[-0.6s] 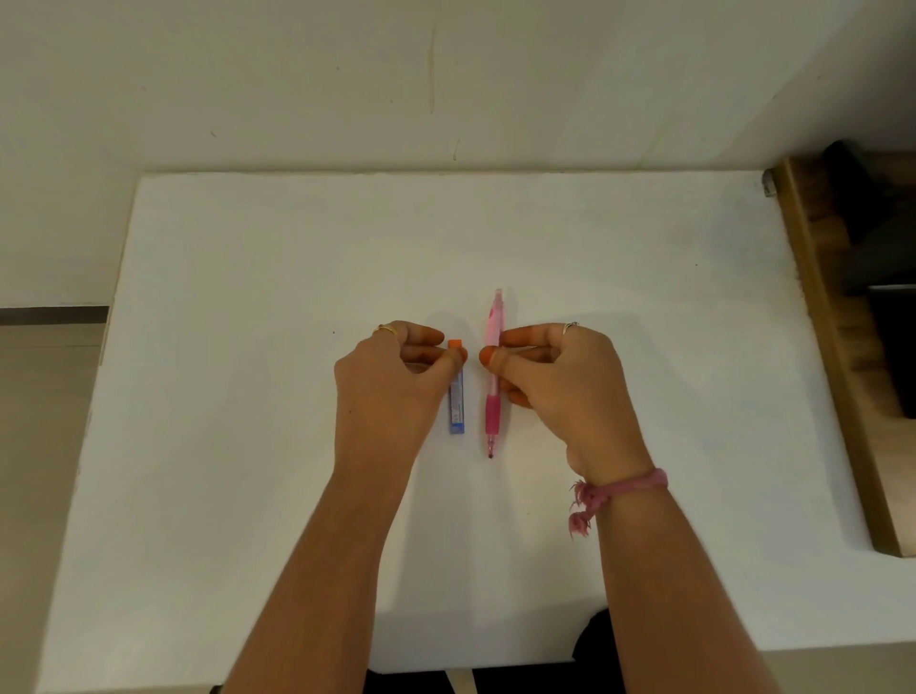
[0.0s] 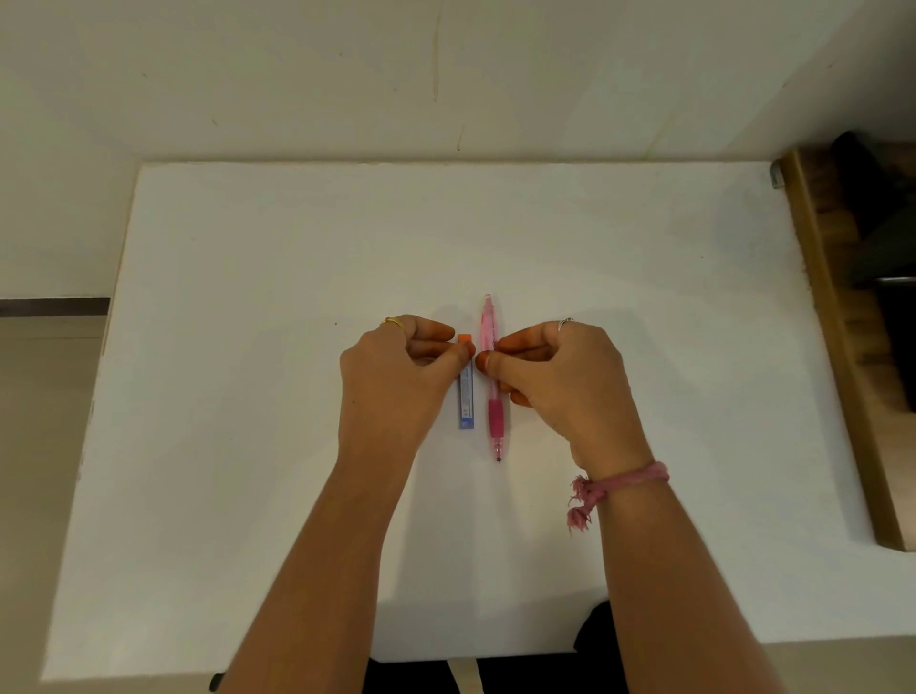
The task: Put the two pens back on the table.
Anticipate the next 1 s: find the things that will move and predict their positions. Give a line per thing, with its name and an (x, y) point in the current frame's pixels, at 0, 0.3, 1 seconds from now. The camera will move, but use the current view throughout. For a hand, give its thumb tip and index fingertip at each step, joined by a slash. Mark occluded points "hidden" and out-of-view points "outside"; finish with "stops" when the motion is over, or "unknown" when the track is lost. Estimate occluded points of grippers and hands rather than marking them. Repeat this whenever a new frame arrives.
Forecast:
left hand: (469, 333)/(450, 326) (467, 334)/(448, 326) (451, 311)/(444, 315)

